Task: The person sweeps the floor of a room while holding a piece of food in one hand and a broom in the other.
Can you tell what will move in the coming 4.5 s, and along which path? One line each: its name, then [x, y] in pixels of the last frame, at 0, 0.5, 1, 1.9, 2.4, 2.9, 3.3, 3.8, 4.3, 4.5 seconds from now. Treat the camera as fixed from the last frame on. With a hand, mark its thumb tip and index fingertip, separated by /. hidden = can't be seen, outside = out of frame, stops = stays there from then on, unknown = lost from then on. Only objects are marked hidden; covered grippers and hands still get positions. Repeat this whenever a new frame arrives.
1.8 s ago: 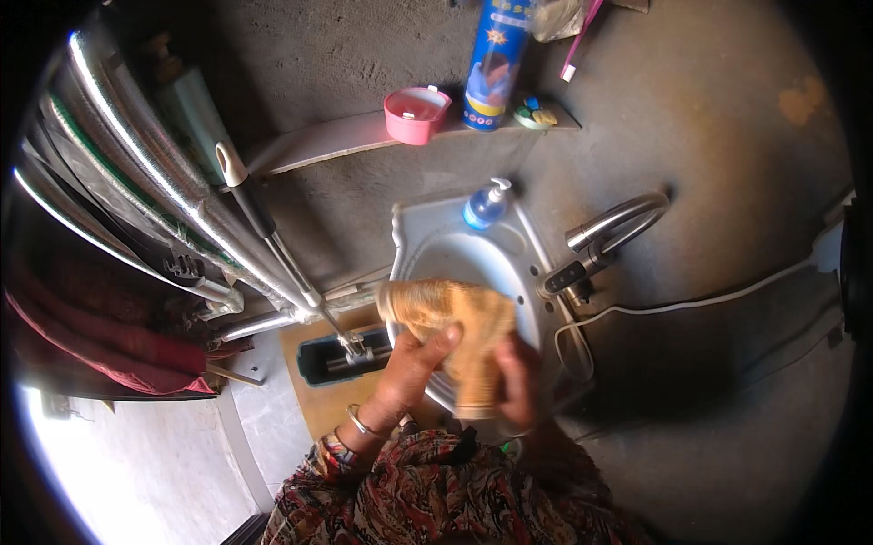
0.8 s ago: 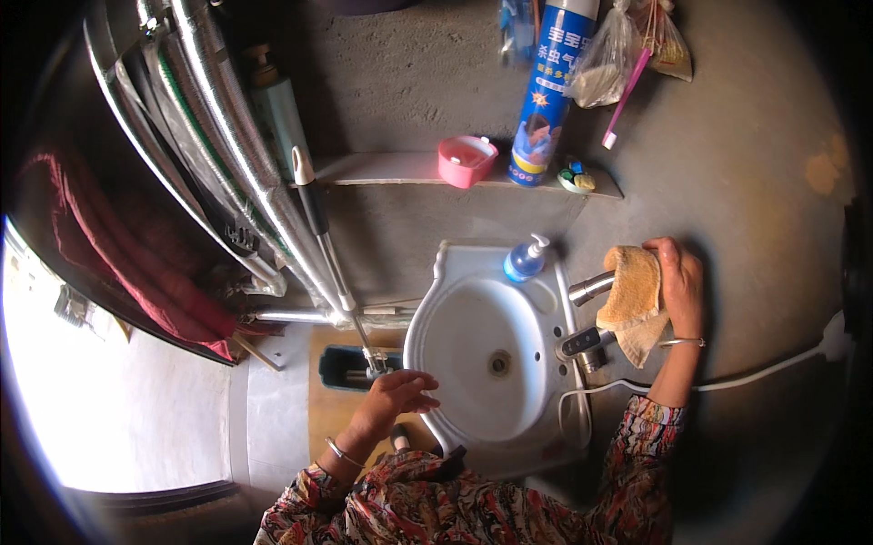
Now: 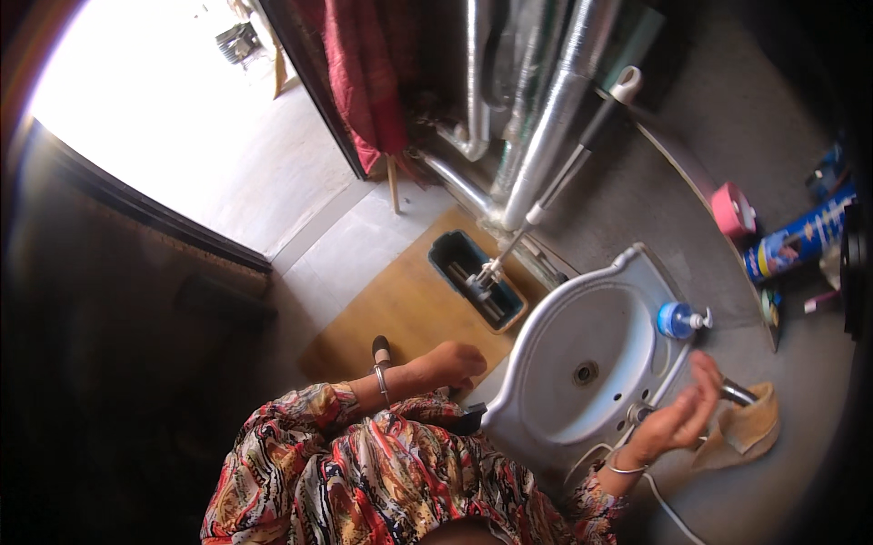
ribbed translucent door curtain panel: hidden hidden hidden [570, 10] [570, 10] [570, 10] [570, 10] [570, 10] outside outside
left hand: [472, 383]/[482, 369] [459, 372]/[460, 368] [432, 346]/[436, 346] [352, 297]/[355, 294] [358, 253]/[361, 254] [165, 84]/[184, 54] outside outside outside unknown
right hand: [693, 387]/[696, 366] [491, 344]/[492, 340] [466, 309]/[466, 306] [356, 232]/[358, 232] [368, 198]/[372, 200] [362, 189]/[366, 191] [377, 124]/[377, 128] [392, 63]/[393, 65] [402, 2]/[402, 1] outside

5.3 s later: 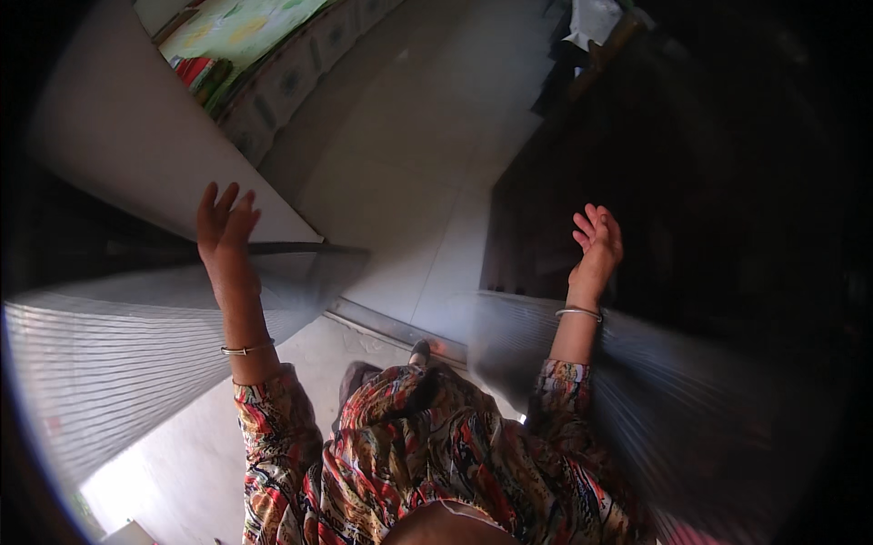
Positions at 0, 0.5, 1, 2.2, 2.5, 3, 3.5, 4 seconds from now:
straw broom: hidden [226, 265] [226, 265] [226, 265] [222, 268] [231, 268] [284, 167] [412, 115]
ribbed translucent door curtain panel: [143, 375] [140, 512] hidden hidden hidden hidden hidden hidden
ribbed translucent door curtain panel: [655, 402] [523, 399] hidden hidden hidden hidden hidden hidden
left hand: [235, 203]/[215, 187] [159, 284]/[151, 251] unknown
right hand: [603, 216]/[601, 207] [591, 268]/[589, 262] [497, 202]/[488, 203] [393, 114]/[387, 118] [355, 125]/[352, 130] [332, 129]/[330, 136] [376, 107]/[372, 116] [423, 105]/[419, 125]

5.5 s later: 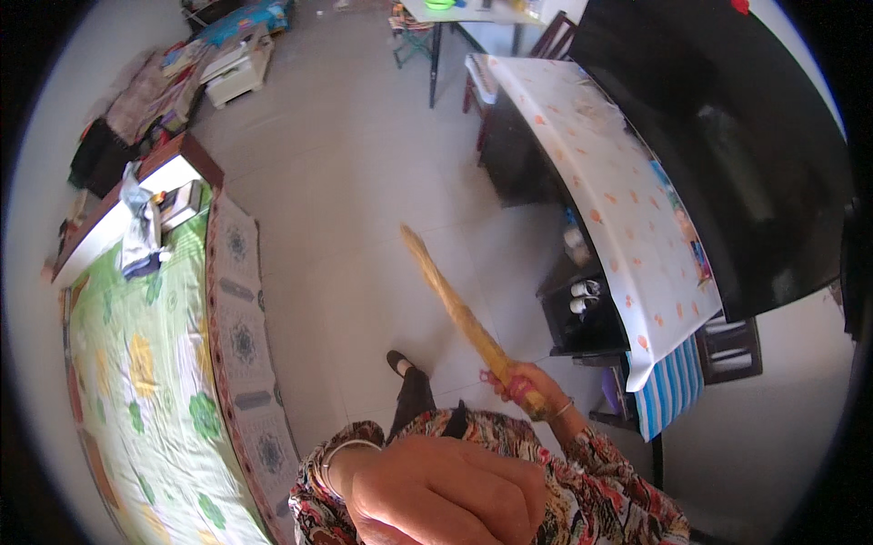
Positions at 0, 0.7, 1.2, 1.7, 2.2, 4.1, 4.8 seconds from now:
straw broom: [467, 323] [449, 273] [408, 187] [411, 159] [390, 116] [368, 37] [368, 21]
left hand: outside [244, 124]/[269, 126] [306, 136]/[311, 141] [301, 101]/[306, 103] [302, 129]/[304, 131] [314, 69]/[313, 70] [314, 56]/[314, 56]
right hand: [508, 368]/[488, 366] [462, 282]/[460, 292] [422, 192]/[421, 203] [412, 152]/[411, 159] [395, 105]/[393, 113] [367, 24]/[367, 28] [369, 9]/[366, 14]

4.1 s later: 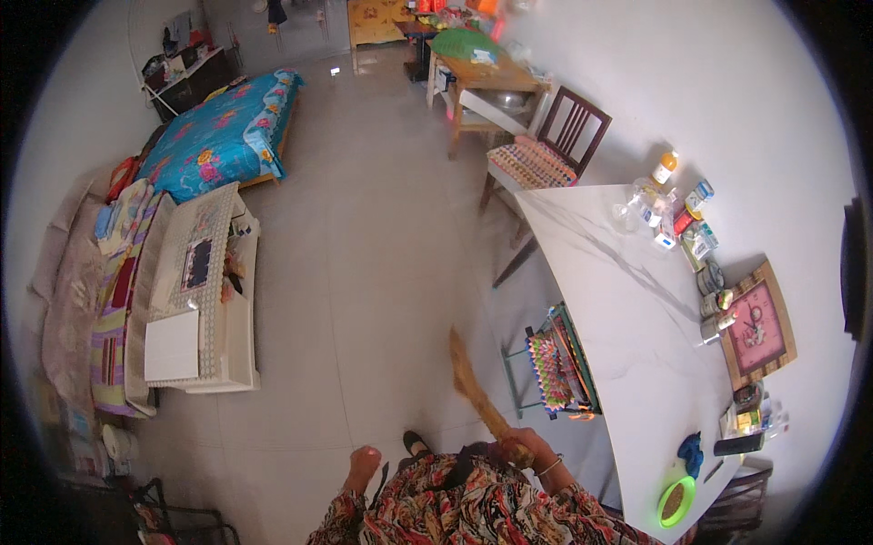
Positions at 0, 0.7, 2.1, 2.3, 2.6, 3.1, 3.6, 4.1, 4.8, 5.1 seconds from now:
straw broom: [477, 398] [464, 300] [455, 172] [461, 162] [470, 166] [477, 146] [474, 143] [471, 134] [495, 144] [484, 167]
pale yellow fruit slice: hidden hidden [495, 58] [495, 58] [495, 58] [495, 58] [495, 58] [492, 69] [493, 35] [479, 8]
left hand: [378, 456]/[378, 460] [363, 395]/[363, 395] [375, 196]/[374, 201] [373, 184]/[372, 185] [394, 151]/[393, 148] [429, 115]/[428, 114] [475, 83]/[477, 83] [486, 83]/[491, 82] [482, 58]/[484, 58] [474, 15]/[472, 17]
right hand: [500, 439]/[498, 444] [485, 331]/[478, 344] [453, 191]/[451, 194] [453, 177]/[452, 180] [452, 172]/[450, 178] [463, 150]/[458, 155] [468, 144]/[461, 149] [460, 124]/[457, 133] [478, 142]/[484, 153] [464, 178]/[478, 183]

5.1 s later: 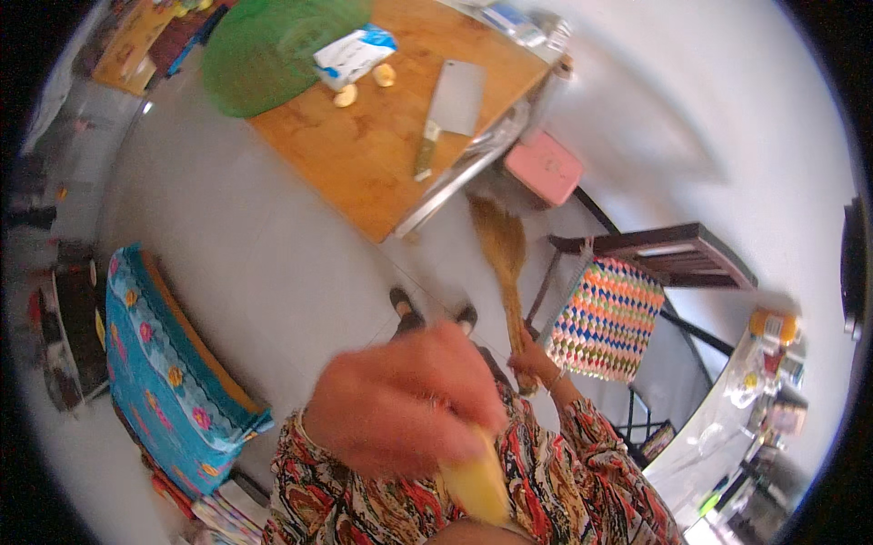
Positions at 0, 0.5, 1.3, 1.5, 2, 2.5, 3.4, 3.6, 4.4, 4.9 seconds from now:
straw broom: [509, 283] [459, 333] [368, 254] [340, 277] [348, 190] [291, 243] [254, 207] [227, 202] [243, 143] [195, 164]
pale yellow fruit slice: [476, 480] [260, 485] [142, 446] [128, 344] [290, 363] [230, 319] [203, 285] [179, 255] [164, 238] [167, 244]
left hand: [462, 464]/[450, 451] outside [187, 448]/[178, 442] [229, 335]/[213, 332] [320, 368]/[316, 370] [270, 322]/[268, 325] [243, 302]/[241, 304] [220, 277]/[218, 279] [202, 257]/[201, 258] [202, 262]/[203, 264]
right hand: [510, 360]/[520, 331] [515, 378]/[505, 348] [394, 299]/[393, 291] [377, 303]/[373, 283] [374, 224]/[375, 215] [318, 261]/[320, 253] [277, 227]/[280, 215] [252, 198]/[257, 193] [258, 161]/[254, 154] [210, 150]/[219, 149]

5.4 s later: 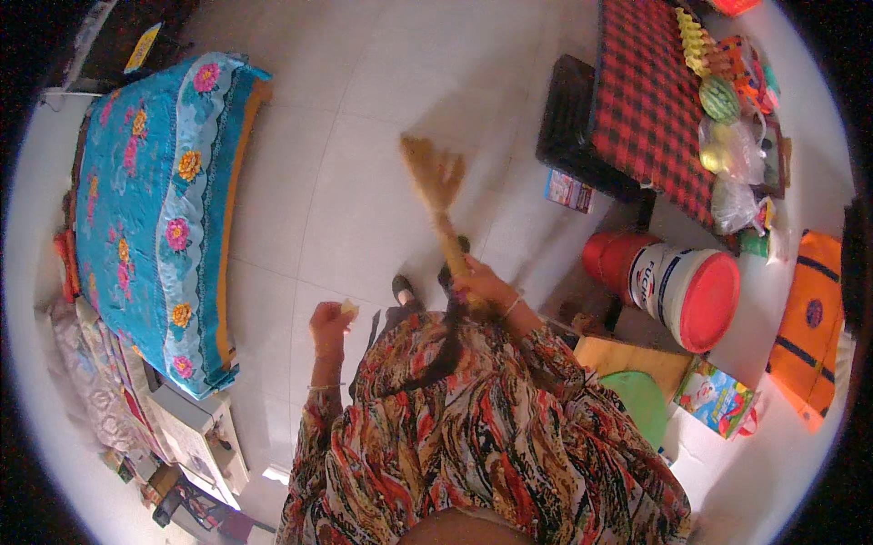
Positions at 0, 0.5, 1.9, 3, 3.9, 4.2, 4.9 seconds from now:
straw broom: [445, 228] [480, 178] [547, 80] [553, 21] outside [590, 10] outside
pale yellow fruit slice: [349, 309] [361, 286] [400, 124] [407, 11] outside outside outside
left hand: [349, 309]/[342, 307] [359, 289]/[353, 284] [400, 125]/[392, 121] [406, 11]/[401, 10] outside outside outside
right hand: [453, 280]/[451, 258] [507, 255]/[505, 229] [538, 110]/[540, 107] [539, 40]/[541, 40] outside [571, 14]/[568, 16] outside

